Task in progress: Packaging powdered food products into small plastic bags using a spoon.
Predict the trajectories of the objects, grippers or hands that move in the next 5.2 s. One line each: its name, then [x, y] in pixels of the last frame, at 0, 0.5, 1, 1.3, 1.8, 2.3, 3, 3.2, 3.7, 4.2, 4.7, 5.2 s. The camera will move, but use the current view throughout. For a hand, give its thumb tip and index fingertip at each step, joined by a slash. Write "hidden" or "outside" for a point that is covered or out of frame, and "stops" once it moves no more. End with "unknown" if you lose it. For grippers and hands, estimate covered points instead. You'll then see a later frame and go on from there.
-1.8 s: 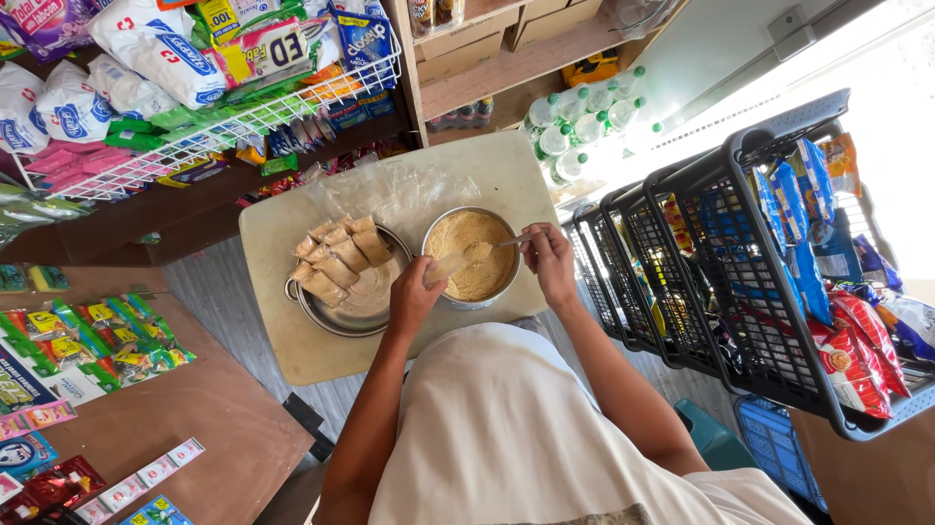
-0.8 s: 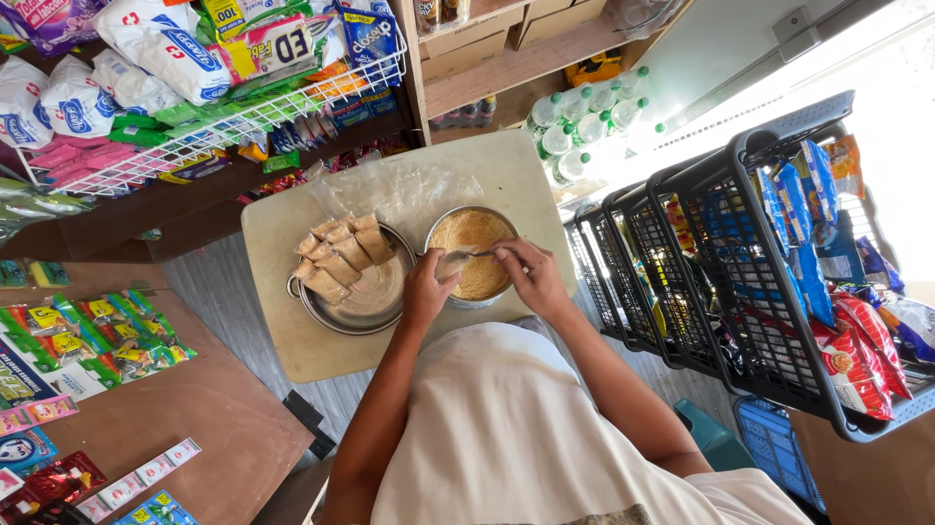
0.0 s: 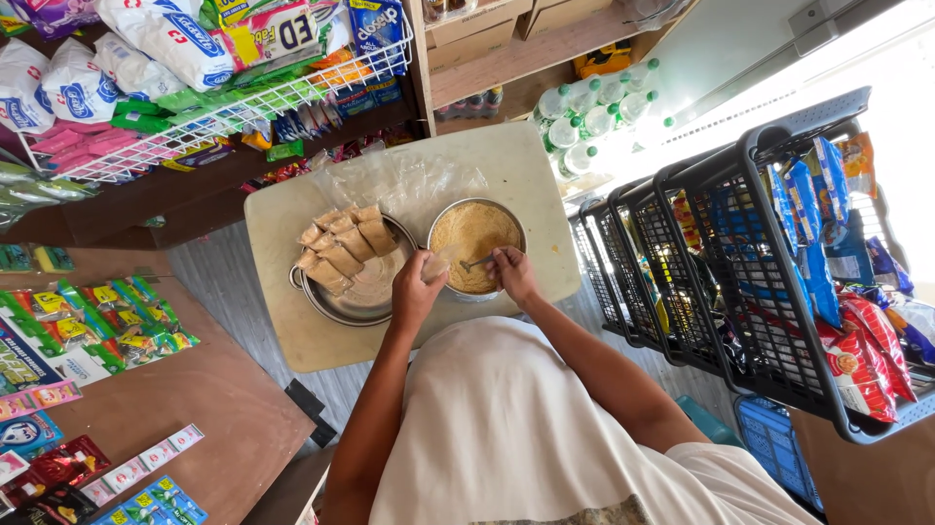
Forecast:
metal spoon: [481, 261] [502, 241] [503, 234] [496, 237] [479, 250] [512, 229] [506, 242] [499, 250] [512, 233] [490, 240] [500, 231] [504, 248]
right hand: [496, 249]/[490, 256] [533, 226]/[523, 231] [542, 214]/[528, 223] [528, 217]/[517, 223] [499, 248]/[494, 244] [529, 229]/[524, 224] [506, 240]/[504, 238] [514, 237]/[509, 241] [553, 214]/[539, 220] [515, 223]/[504, 230] [537, 219]/[527, 222] [515, 241]/[514, 242]

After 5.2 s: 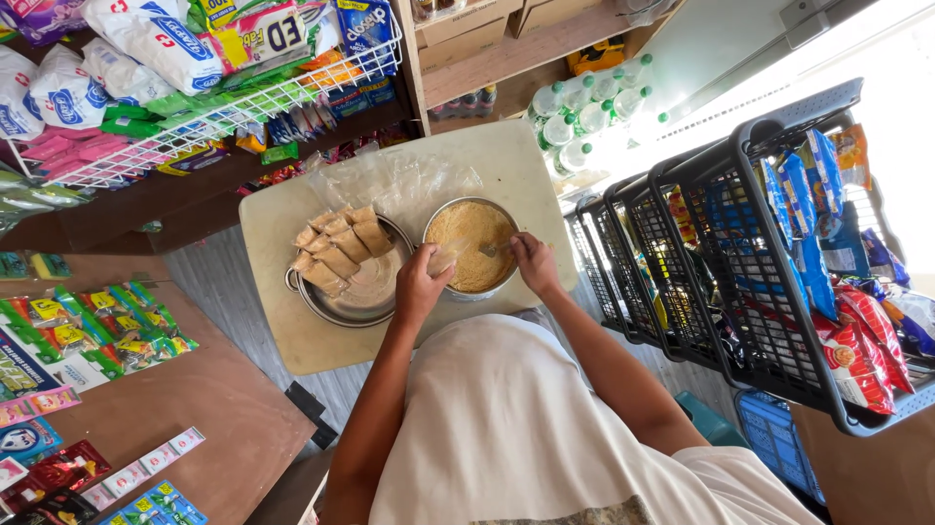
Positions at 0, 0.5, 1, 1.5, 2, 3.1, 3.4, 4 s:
metal spoon: [503, 245] [493, 258] [512, 231] [501, 228] [481, 247] [459, 223] [469, 248] [504, 229]
right hand: [514, 238]/[513, 239] [505, 247]/[500, 255] [551, 214]/[537, 221] [535, 204]/[523, 215] [495, 245]/[488, 243] [476, 216]/[470, 218] [480, 236]/[475, 243] [541, 206]/[528, 217]

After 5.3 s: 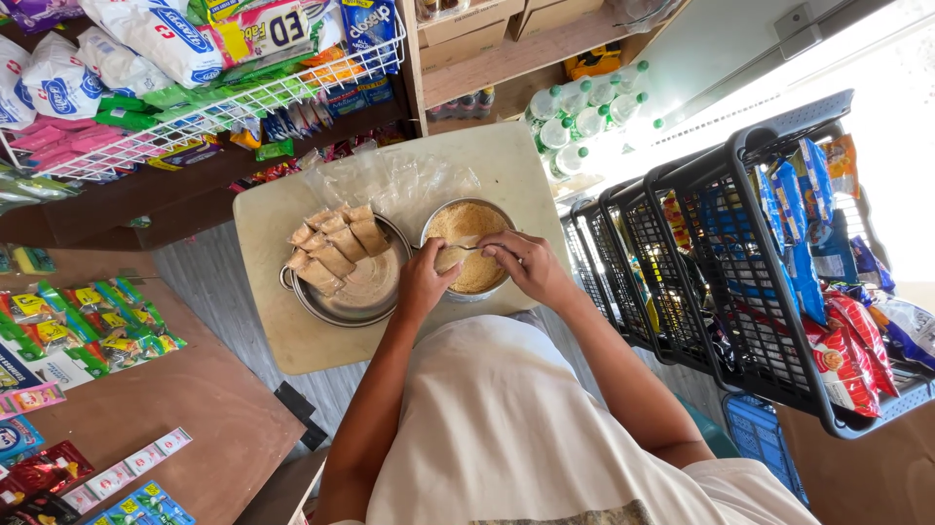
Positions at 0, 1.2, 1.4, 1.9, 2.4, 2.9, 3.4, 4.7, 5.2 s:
metal spoon: [473, 246] [481, 264] [494, 254] [504, 228] [472, 243] [480, 238] [481, 240] [496, 235] [470, 247]
small clear plastic bag with tan powder: [449, 258] [433, 263] [434, 265] [441, 260] [444, 257] [437, 259] [430, 262] [443, 259] [448, 258]
left hand: [460, 263]/[445, 244] [443, 267]/[426, 252] [445, 268]/[429, 252] [451, 269]/[436, 251] [455, 267]/[438, 245] [449, 263]/[433, 247] [443, 265]/[425, 249] [453, 268]/[437, 247] [460, 263]/[446, 242]
right hand: [492, 250]/[483, 244] [494, 249]/[487, 259] [516, 238]/[505, 247] [543, 204]/[529, 213] [489, 239]/[482, 236] [514, 232]/[504, 231] [502, 229]/[494, 232] [534, 210]/[521, 221] [490, 241]/[483, 239]

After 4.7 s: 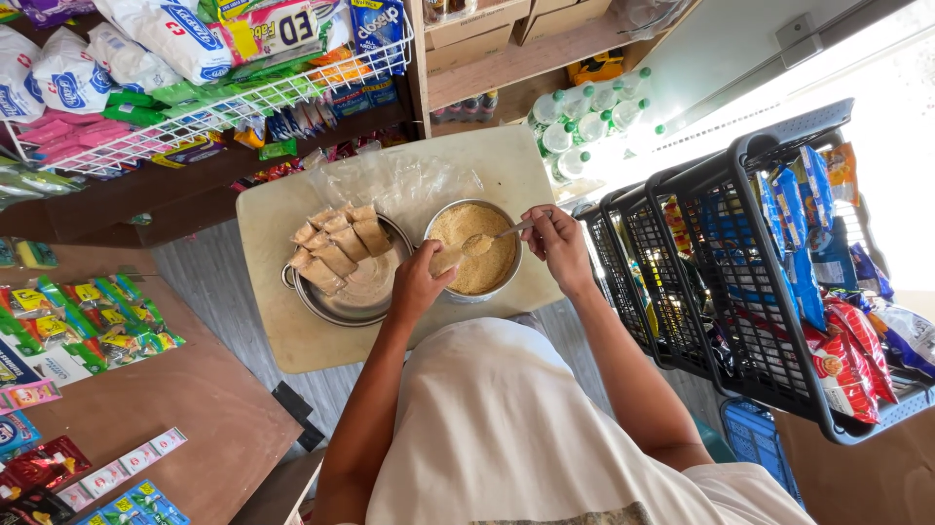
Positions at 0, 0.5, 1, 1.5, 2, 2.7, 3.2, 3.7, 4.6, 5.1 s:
metal spoon: [500, 235] [473, 246] [506, 221] [494, 270] hidden hidden hidden hidden hidden [502, 266]
small clear plastic bag with tan powder: [446, 258] [450, 258] [445, 253] [454, 251] [465, 251] [468, 240] [469, 249] [468, 244] [491, 259] [479, 261]
left hand: [455, 268]/[440, 246] [462, 263]/[449, 242] [455, 257]/[440, 241] [467, 255]/[448, 238] [480, 256]/[458, 235] [475, 245]/[473, 238] [480, 254]/[481, 242] [476, 255]/[483, 248] [494, 285]/[500, 273] [486, 286]/[491, 274]
right hand: [537, 211]/[524, 221] [494, 241]/[487, 239] [547, 213]/[536, 215] [494, 271]/[491, 261] [480, 249]/[480, 233] [493, 247]/[495, 196] [479, 270]/[471, 259] [487, 268]/[493, 224] [542, 188]/[511, 190] [509, 227]/[495, 211]

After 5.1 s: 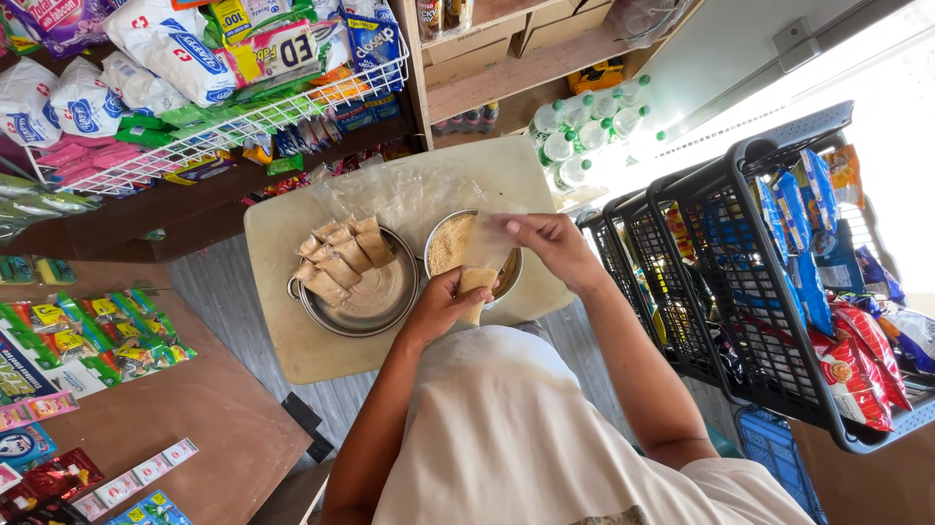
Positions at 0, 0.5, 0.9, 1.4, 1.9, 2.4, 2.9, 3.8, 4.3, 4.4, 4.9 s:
left hand: [487, 293]/[492, 281] [487, 294]/[489, 282] [484, 293]/[487, 280] [483, 293]/[484, 285] [482, 292]/[483, 284] [491, 296]/[494, 280] [492, 304]/[496, 284] [437, 266]/[472, 260] [436, 269]/[470, 259] [446, 274]/[451, 264] [454, 274]/[449, 265]
right hand: [508, 235]/[494, 219] [514, 238]/[516, 212] [518, 240]/[520, 214] [522, 238]/[531, 231] [532, 218]/[534, 209] [490, 257]/[468, 245] [470, 276]/[448, 273] [481, 303]/[461, 271] [490, 272]/[478, 248] [506, 250]/[489, 238] [486, 265]/[478, 254]

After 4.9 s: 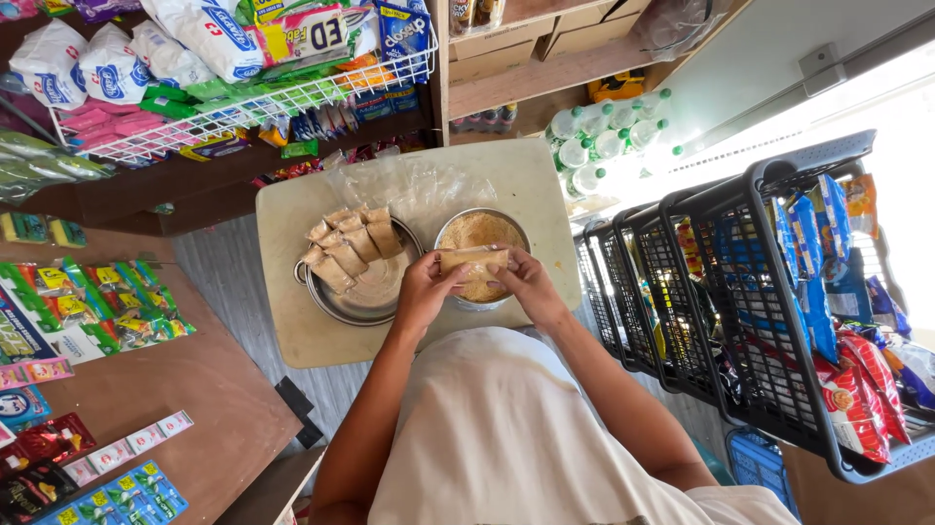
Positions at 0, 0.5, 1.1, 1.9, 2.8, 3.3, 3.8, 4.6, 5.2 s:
small clear plastic bag with tan powder: [473, 264] [442, 254] [390, 248] [365, 251] [363, 251] [373, 244] stops
left hand: [465, 267]/[460, 257] [442, 260]/[433, 242] [402, 258]/[400, 244] [369, 260]/[368, 252] [388, 265]/[359, 254] [395, 262]/[382, 262] [455, 196]/[453, 189] [469, 192]/[466, 192] [414, 176]/[414, 159]
right hand: [498, 260]/[490, 249] [478, 260]/[472, 241] [492, 272]/[483, 261] [495, 275]/[487, 264] [488, 278]/[479, 267] [495, 276]/[485, 269] [507, 262]/[499, 269] [516, 260]/[508, 260] [501, 242]/[498, 232]

